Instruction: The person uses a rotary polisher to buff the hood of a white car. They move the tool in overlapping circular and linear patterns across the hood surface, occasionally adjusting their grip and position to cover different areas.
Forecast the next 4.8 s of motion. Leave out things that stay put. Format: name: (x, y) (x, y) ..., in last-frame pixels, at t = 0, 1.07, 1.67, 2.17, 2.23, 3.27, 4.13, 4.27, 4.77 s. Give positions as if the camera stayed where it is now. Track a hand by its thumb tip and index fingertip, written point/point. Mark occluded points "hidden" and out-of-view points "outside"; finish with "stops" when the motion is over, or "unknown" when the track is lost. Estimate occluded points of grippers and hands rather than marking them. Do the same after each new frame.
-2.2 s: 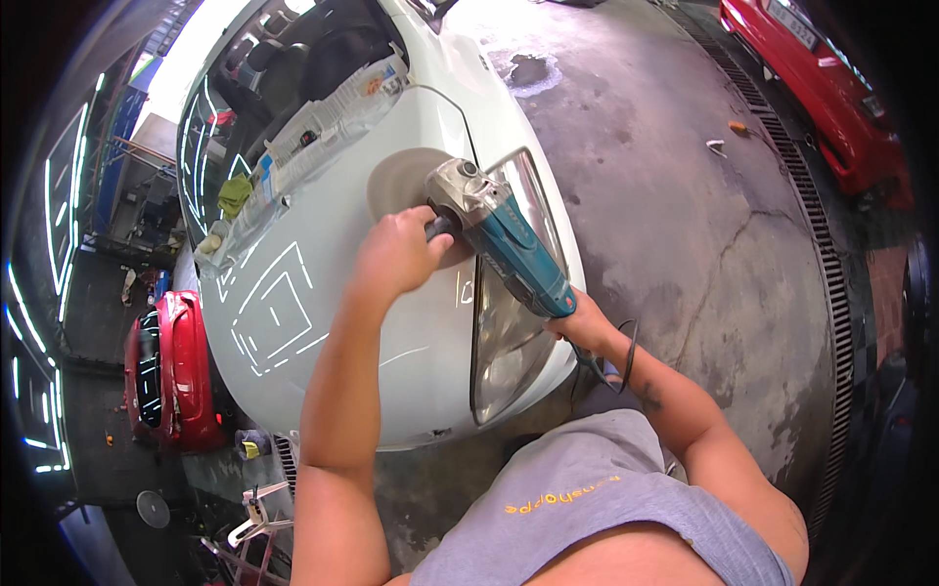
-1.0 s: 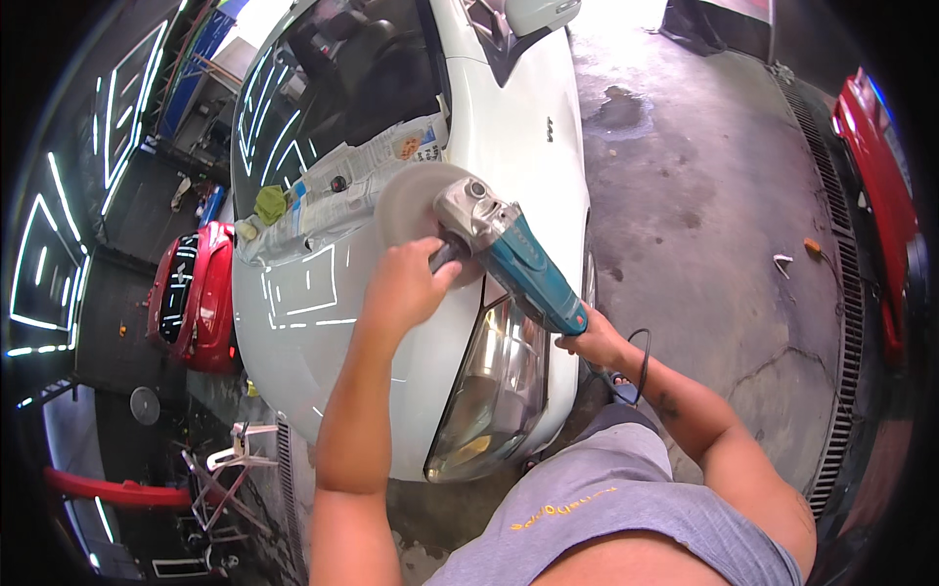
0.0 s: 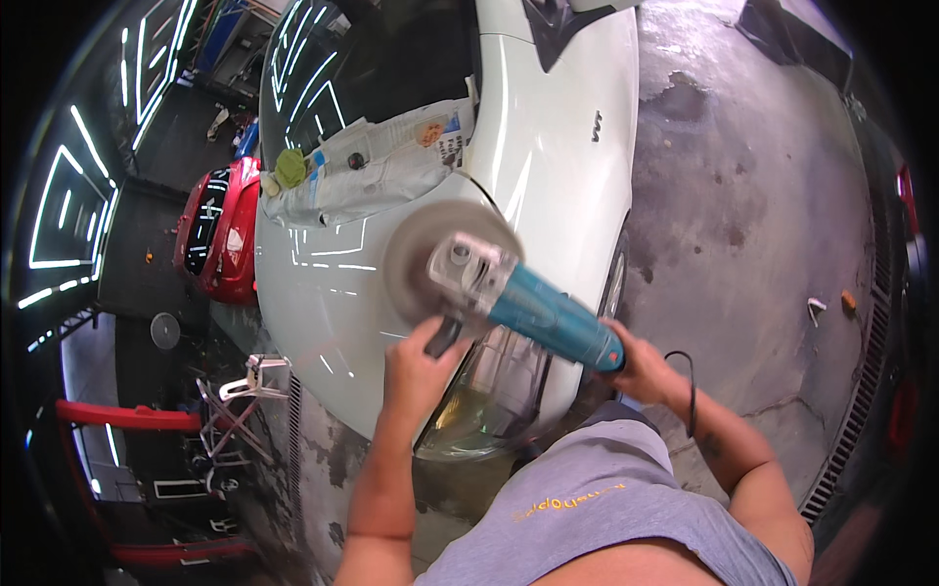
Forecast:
teal rotary polisher: (514, 299) (397, 457) (391, 354) (367, 418) (364, 423) (371, 346) (457, 289) (449, 310) (473, 287)
left hand: (468, 343)/(449, 323) (383, 480)/(380, 477) (341, 347)/(320, 343) (337, 423)/(369, 389) (335, 431)/(365, 396) (330, 353)/(362, 319) (395, 284)/(452, 245) (382, 307)/(440, 270) (408, 272)/(469, 239)
right hand: (598, 376)/(598, 322) (465, 501)/(438, 447) (462, 445)/(469, 365) (433, 472)/(417, 407) (431, 478)/(410, 415) (441, 409)/(413, 339) (527, 418)/(522, 305) (523, 435)/(516, 326) (544, 417)/(532, 308)

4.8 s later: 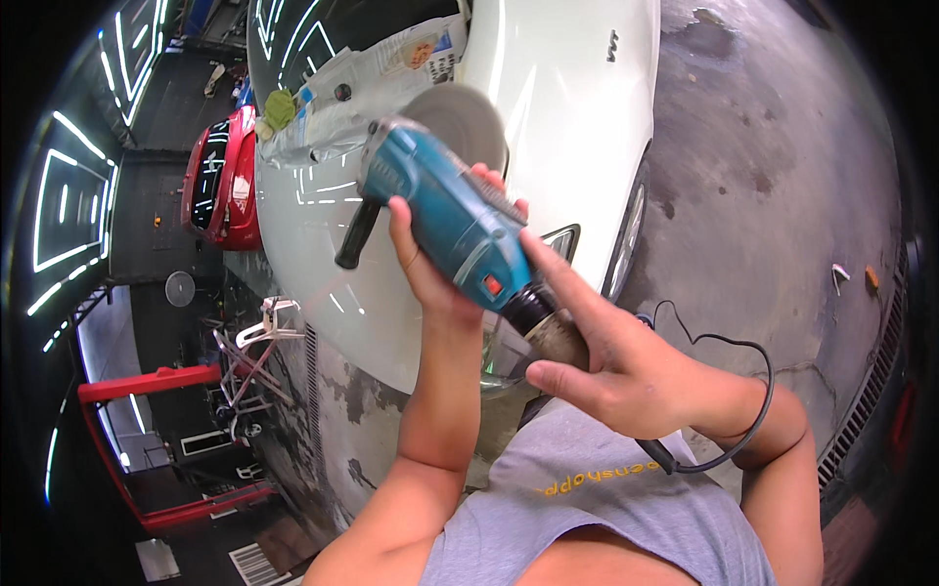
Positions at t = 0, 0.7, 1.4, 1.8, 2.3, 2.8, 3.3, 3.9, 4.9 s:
teal rotary polisher: (455, 220) (431, 266) (362, 392) (341, 381) (359, 301) (311, 285) (280, 304) (335, 335) (258, 243)
left hand: (383, 206)/(455, 164) (377, 250)/(444, 210) (347, 396)/(376, 365) (328, 381)/(354, 356) (344, 287)/(387, 273) (301, 280)/(331, 269) (275, 306)/(290, 288) (320, 346)/(352, 337) (255, 226)/(269, 227)
right hand: (537, 376)/(525, 244) (517, 409)/(509, 287) (420, 463)/(408, 397) (391, 442)/(381, 384) (395, 404)/(417, 340) (340, 371)/(352, 320) (302, 355)/(299, 319) (350, 405)/(370, 385) (259, 297)/(274, 270)

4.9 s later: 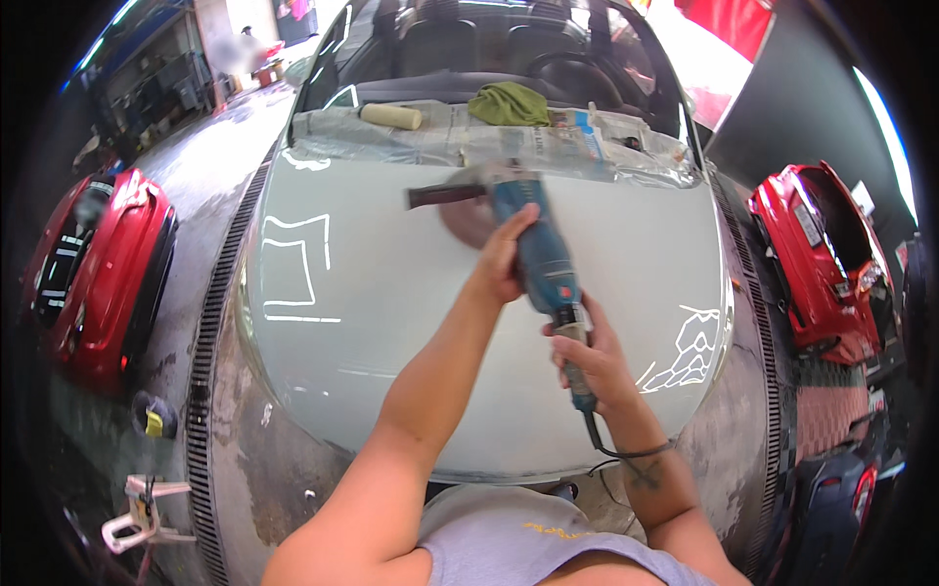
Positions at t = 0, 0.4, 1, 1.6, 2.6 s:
teal rotary polisher: (531, 237) (387, 273) (596, 356) (568, 432) hidden
left hand: (530, 206)/(545, 222) (363, 260)/(405, 258) (603, 356)/(612, 368) (567, 431)/(583, 428) unknown
right hand: (554, 342)/(573, 289) (436, 380)/(453, 315) (602, 439)/(571, 446) (582, 497)/(560, 499) outside

